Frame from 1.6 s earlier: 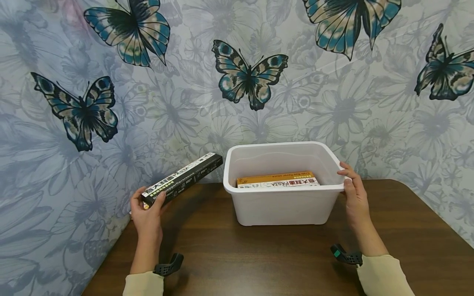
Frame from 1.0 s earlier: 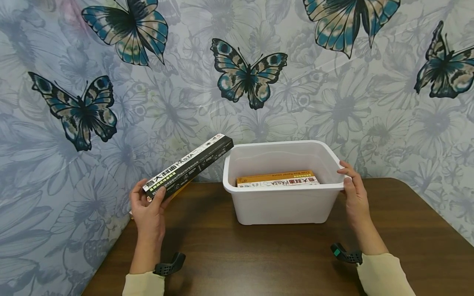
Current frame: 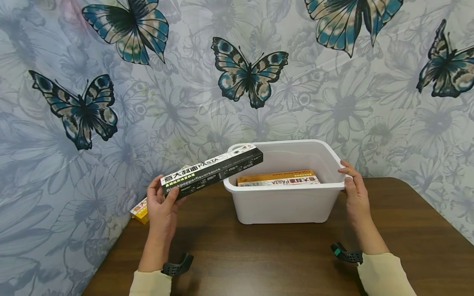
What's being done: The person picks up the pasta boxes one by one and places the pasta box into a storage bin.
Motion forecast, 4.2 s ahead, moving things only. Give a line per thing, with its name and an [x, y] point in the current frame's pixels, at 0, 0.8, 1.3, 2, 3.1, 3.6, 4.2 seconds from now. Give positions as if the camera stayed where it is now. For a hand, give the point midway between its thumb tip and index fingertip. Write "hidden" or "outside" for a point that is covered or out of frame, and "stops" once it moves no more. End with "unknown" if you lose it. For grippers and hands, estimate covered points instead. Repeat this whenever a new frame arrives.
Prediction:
black pasta box: [213, 171] [230, 171] [244, 173] [263, 178] [283, 184] stops
left hand: [167, 182] [178, 170] [197, 164] [223, 165] [240, 171] [237, 172] [229, 178]

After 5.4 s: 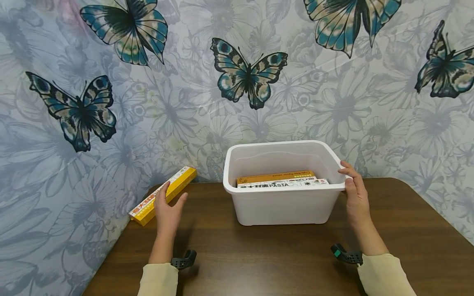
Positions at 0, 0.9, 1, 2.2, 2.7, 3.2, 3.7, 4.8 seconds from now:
yellow pasta box: [164, 195] [167, 192] [167, 192] [165, 193] [165, 193] [163, 194] [161, 191] [183, 162]
left hand: [175, 189] [144, 207] [143, 208] [142, 215] [143, 212] [138, 207] [136, 203] [150, 178]

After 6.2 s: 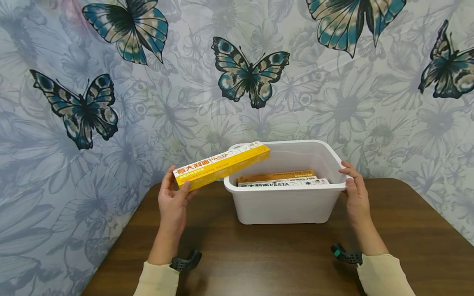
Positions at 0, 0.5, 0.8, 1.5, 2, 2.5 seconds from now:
yellow pasta box: [222, 165] [240, 164] [246, 165] [261, 168] [272, 169] [280, 173]
left hand: [181, 174] [202, 165] [211, 161] [228, 160] [238, 160] unknown

